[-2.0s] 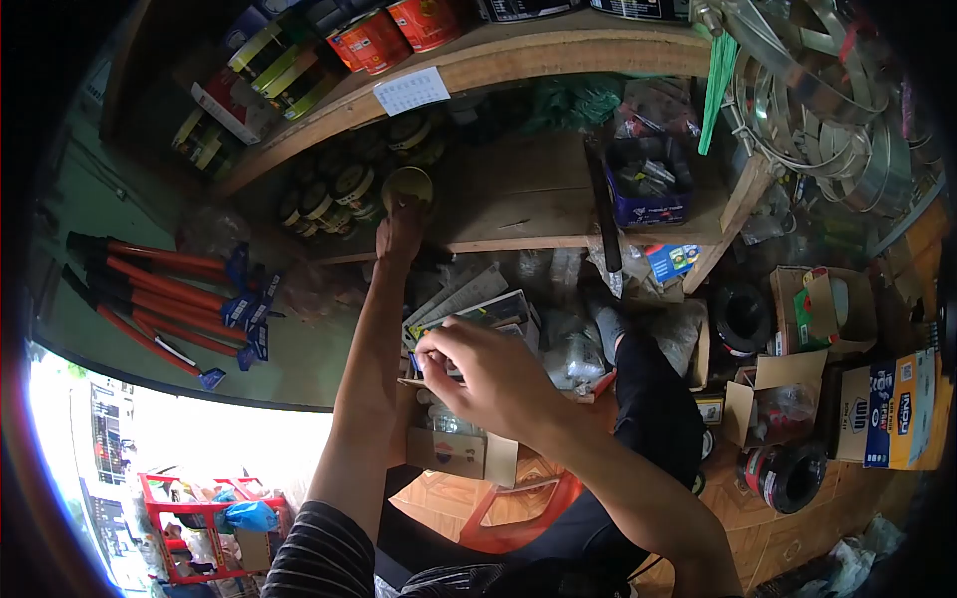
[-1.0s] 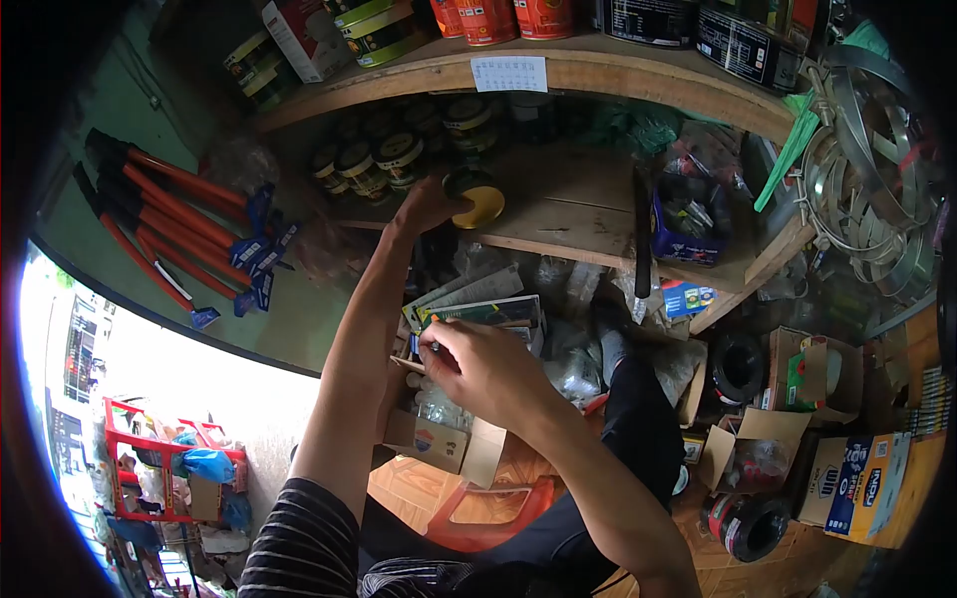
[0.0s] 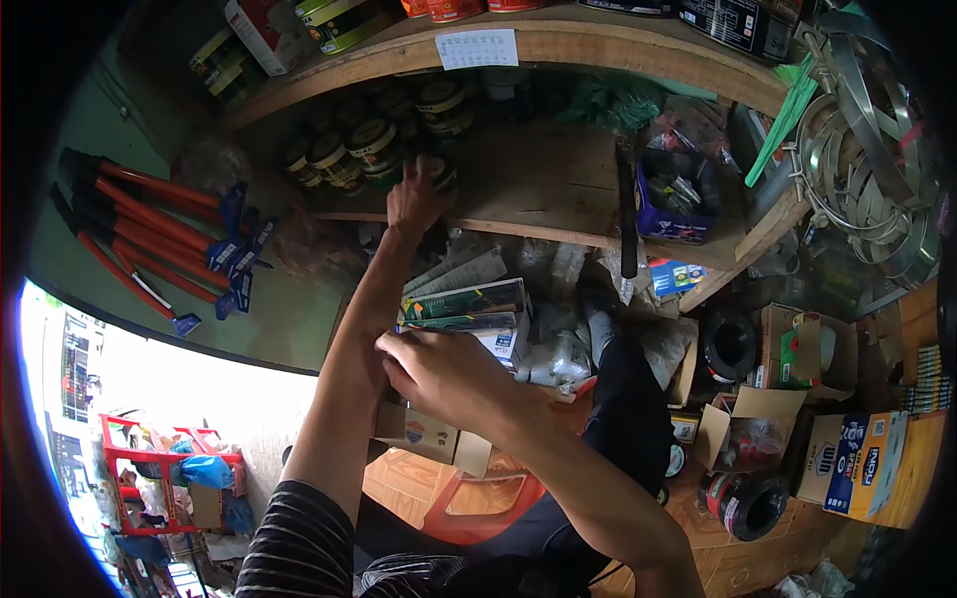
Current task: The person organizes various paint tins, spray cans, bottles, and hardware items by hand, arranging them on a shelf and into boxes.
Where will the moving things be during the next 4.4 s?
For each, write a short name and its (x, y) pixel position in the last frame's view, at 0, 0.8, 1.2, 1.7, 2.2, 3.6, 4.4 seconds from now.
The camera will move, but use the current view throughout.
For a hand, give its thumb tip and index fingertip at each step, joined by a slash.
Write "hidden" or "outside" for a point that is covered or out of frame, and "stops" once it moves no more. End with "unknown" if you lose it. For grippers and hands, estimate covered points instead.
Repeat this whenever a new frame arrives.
green paint tin with gold base: (434, 176) (435, 177) (441, 159) (436, 156) stops
green Paka paint tin: hidden hidden hidden hidden hidden (709, 512) (399, 143)
black cloth: hidden hidden hidden hidden (428, 476) (483, 503) (410, 436)
left hand: (459, 188)/(431, 159) (445, 170)/(412, 127) (461, 161)/(429, 123) (455, 164)/(430, 131) (421, 434)/(422, 435) (482, 482)/(477, 471) (407, 422)/(403, 410)
right hand: (394, 367)/(390, 339) (389, 351)/(388, 327) (397, 351)/(401, 331) (410, 348)/(418, 331) (731, 406)/(730, 399) (712, 517)/(714, 519) (376, 156)/(427, 98)

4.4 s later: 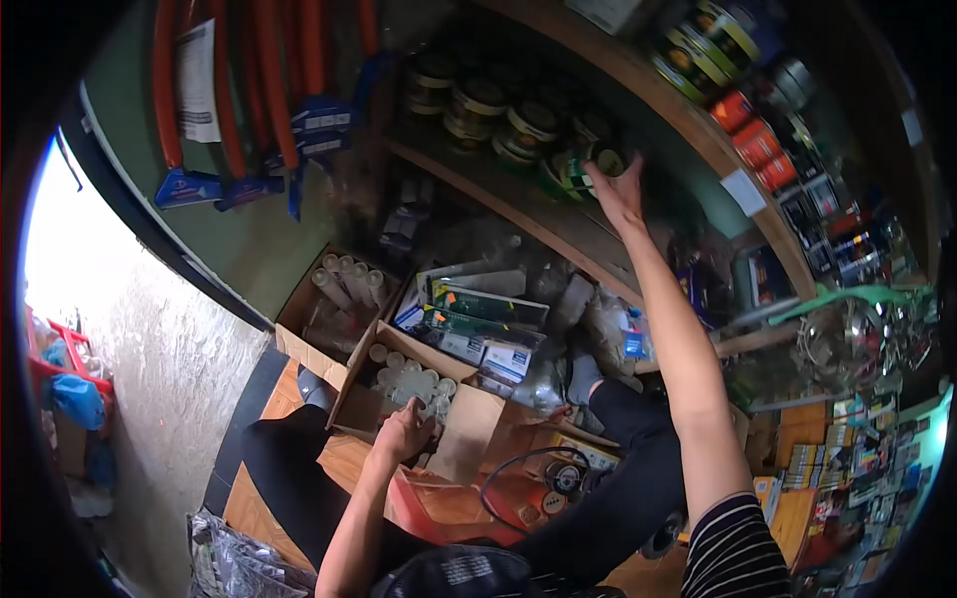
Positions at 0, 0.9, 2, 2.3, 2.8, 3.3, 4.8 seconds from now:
green Paka paint tin: (597, 163) (578, 157) stops
black cloth: (429, 438) (427, 418) (483, 513) (690, 479) (661, 449) (646, 443) (667, 426)
lime-green Paka paint tin: hidden hidden (729, 43) (729, 43) (729, 43) (733, 48) (623, 189)
left hand: (432, 421)/(421, 407) (438, 423)/(426, 410) (505, 480)/(506, 477) (716, 464)/(710, 447) (665, 48)/(635, 2) (754, 95)/(719, 23) (635, 213)/(608, 168)
right hand: (583, 161)/(637, 148) (555, 175)/(592, 161) (704, 471)/(705, 464) (666, 506)/(678, 437) (661, 451)/(656, 425) (644, 451)/(636, 419) (669, 434)/(654, 410)

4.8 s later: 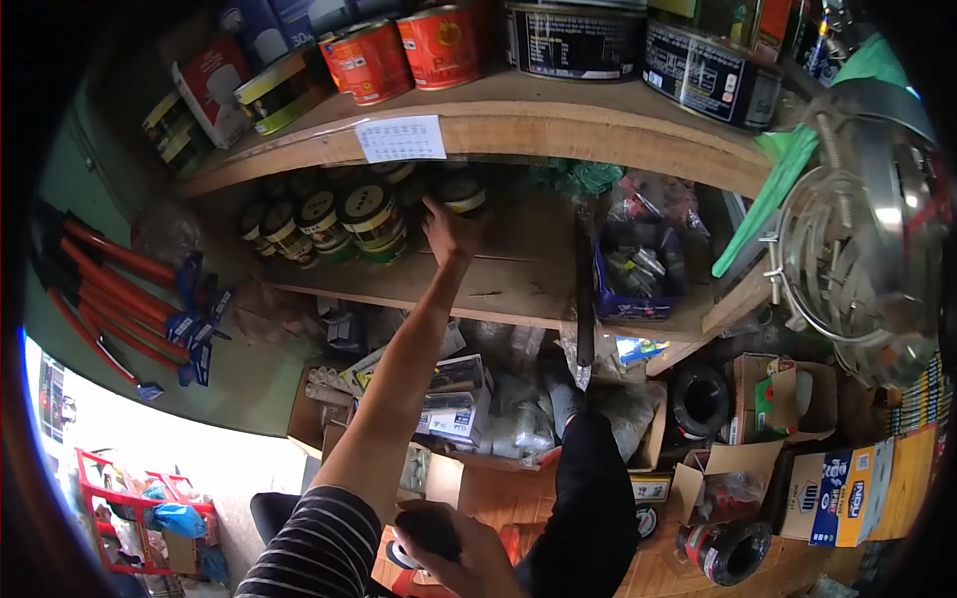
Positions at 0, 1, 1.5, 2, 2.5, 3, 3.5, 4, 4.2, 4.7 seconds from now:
black cloth: (429, 531) (387, 554) (372, 541) (383, 545) (387, 573) (422, 555) (408, 555) (378, 553) (370, 543) (385, 521)
lime-green Paka paint tin: (281, 93) (281, 93) (281, 93) (275, 104) (385, 329) (448, 176) (442, 179) stops
left hand: (490, 215)/(423, 193) (311, 243)/(307, 254) (266, 106)/(234, 85) (286, 79)/(218, 73) (399, 343)/(364, 287) (467, 185)/(434, 137) (443, 202)/(442, 171) (138, 170)/(132, 175) (174, 149)/(159, 135) (192, 127)/(166, 134)
right hand: (402, 543)/(406, 509) (355, 563)/(373, 533) (346, 547)/(371, 535) (357, 551)/(381, 536) (374, 579)/(380, 552) (400, 557)/(405, 535) (394, 563)/(396, 533) (352, 561)/(362, 537) (346, 550)/(360, 527) (369, 515)/(373, 496)

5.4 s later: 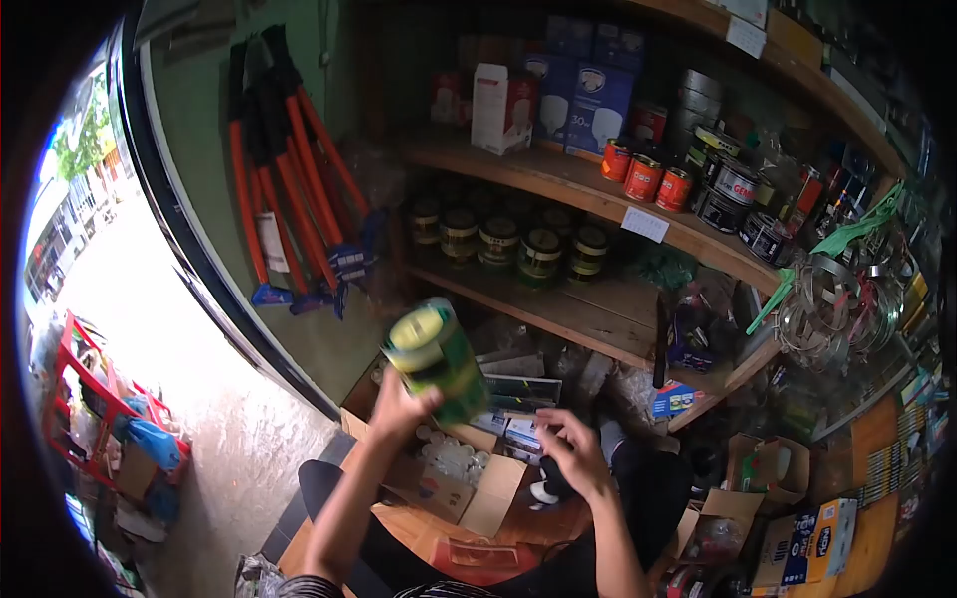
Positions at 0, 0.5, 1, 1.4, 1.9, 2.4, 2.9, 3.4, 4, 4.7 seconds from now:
black cloth: (555, 475) (517, 482) (574, 325) (563, 347) (471, 419) (470, 493) (458, 475) (422, 442) (431, 449) (416, 533)
lime-green Paka paint tin: (426, 344) (480, 451) (568, 287) (559, 290) (569, 294) stops
dark green Paka paint tin: (453, 392) (477, 490) (433, 440) (423, 432) (433, 438) (440, 445) (465, 406) (577, 270) stops
left hand: (444, 398)/(439, 343) (476, 491)/(481, 444) (435, 440)/(418, 410) (424, 431)/(410, 404) (434, 439)/(423, 408) (413, 440)/(428, 406) (467, 452)/(475, 466) (426, 422)/(420, 430) (436, 430)/(430, 424) (435, 521)/(433, 515)
right hand: (539, 432)/(538, 417) (466, 460)/(496, 405) (543, 279)/(587, 259) (548, 309)/(567, 305) (453, 442)/(468, 403) (429, 462)/(467, 418) (452, 419)/(490, 381) (555, 270)/(597, 255) (552, 295)/(589, 273) (611, 597)/outside

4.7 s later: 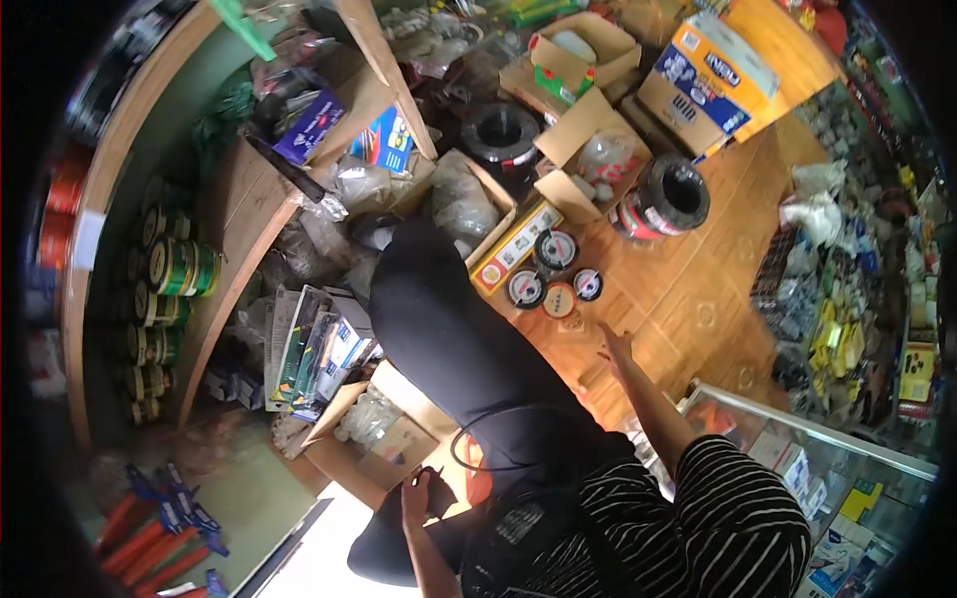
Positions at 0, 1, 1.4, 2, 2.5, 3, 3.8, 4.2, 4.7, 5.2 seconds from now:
black cloth: (435, 492) (437, 478) (416, 476) (422, 478) (430, 476) (422, 471) (396, 463) (376, 448) (378, 441) (377, 455)
stack of black Gemon tins: hidden (498, 164) (243, 206) (248, 211) (249, 215) (241, 216) (254, 212) (263, 211) (263, 211) (245, 217)
left hand: (425, 472)/(422, 466) (427, 467)/(424, 462) (407, 466)/(414, 464) (417, 465)/(417, 458) (420, 467)/(413, 462) (414, 465)/(408, 459) (390, 457)/(384, 450) (374, 443)/(370, 437) (377, 441)/(370, 435) (375, 452)/(369, 445)
right hand: (599, 319)/(617, 325) (474, 188)/(504, 126) (211, 265)/(186, 192) (222, 260)/(206, 191) (238, 257)/(251, 226) (212, 247)/(229, 217) (216, 249)/(217, 194) (208, 166)/(205, 164) (232, 125)/(228, 117) (228, 258)/(196, 219)

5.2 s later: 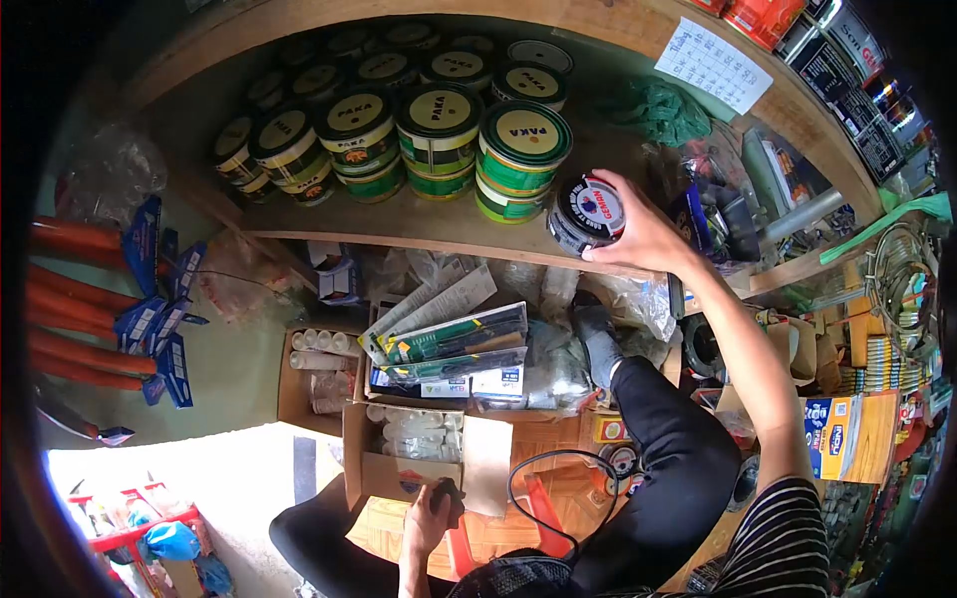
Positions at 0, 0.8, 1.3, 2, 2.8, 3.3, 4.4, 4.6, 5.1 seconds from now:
black cloth: (446, 499) (436, 485) (451, 507) (432, 522) (438, 494) (440, 493) (445, 515) (442, 521) (440, 538)
stack of black Gemon tins: (588, 214) (595, 92) (591, 97) (591, 97) (591, 97) hidden hidden hidden hidden
black and silver Gemon tin: (848, 37) (848, 37) (848, 37) (869, 332) (602, 72) (597, 73) (641, 98) stops
left hand: (448, 497)/(441, 481) (437, 484)/(429, 470) (455, 506)/(444, 488) (434, 520)/(425, 502) (441, 491)/(432, 480) (443, 490)/(435, 477) (451, 511)/(441, 495) (446, 518)/(433, 500) (440, 535)/(429, 516)
right hand: (591, 253)/(598, 172) (564, 96)/(602, 77) unknown

